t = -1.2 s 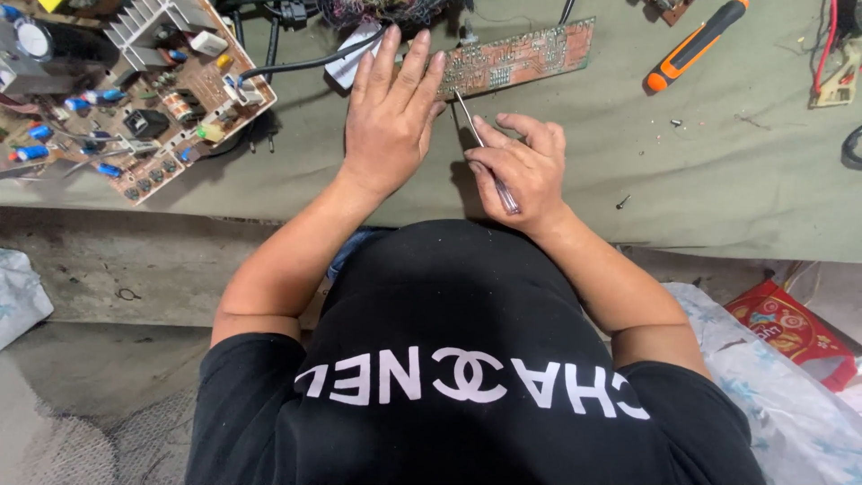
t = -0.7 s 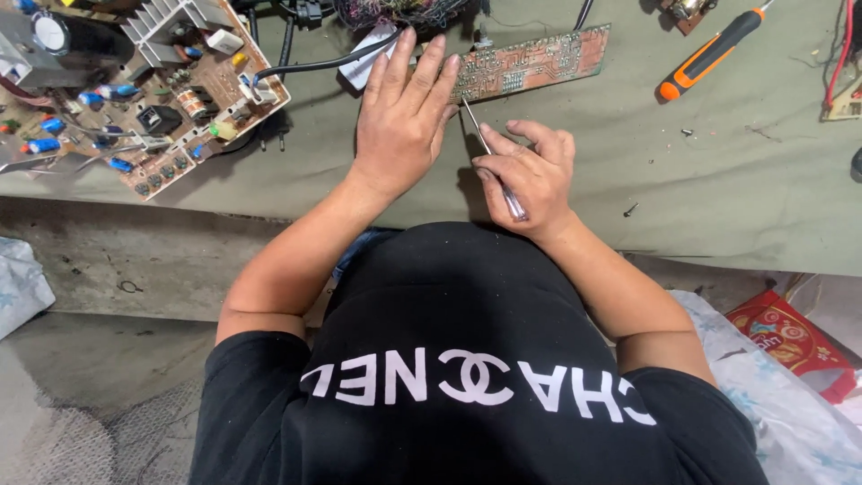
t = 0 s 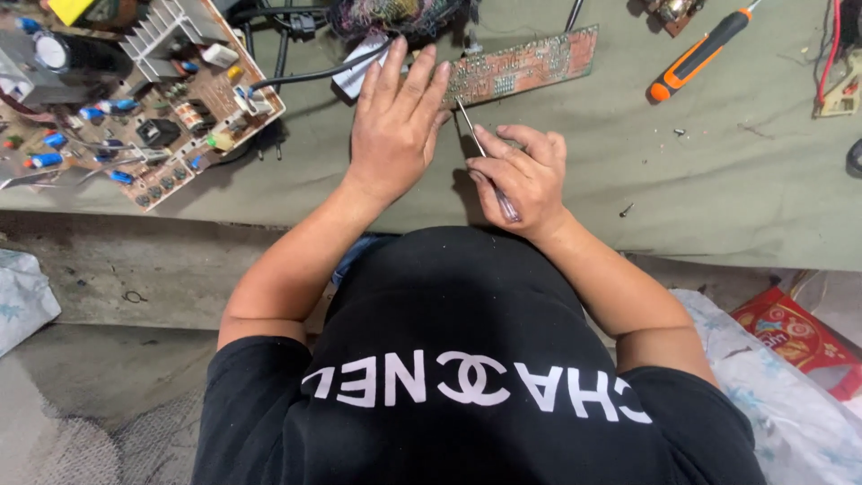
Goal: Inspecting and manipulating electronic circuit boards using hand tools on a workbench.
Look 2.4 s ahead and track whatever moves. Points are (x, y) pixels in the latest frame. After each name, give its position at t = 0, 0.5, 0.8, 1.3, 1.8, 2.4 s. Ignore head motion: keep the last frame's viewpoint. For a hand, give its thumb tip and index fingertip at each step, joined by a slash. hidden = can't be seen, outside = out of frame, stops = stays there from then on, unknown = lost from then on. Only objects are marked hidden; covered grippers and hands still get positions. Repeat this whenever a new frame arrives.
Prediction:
small screwdriver with clear handle: (486, 159) (496, 162) (492, 149) (500, 143) (520, 114) (529, 108)
right hand: (478, 168)/(471, 164) (490, 167)/(481, 166) (483, 153)/(475, 148) (494, 140)/(483, 149) (532, 88)/(500, 109) (557, 80)/(517, 105)

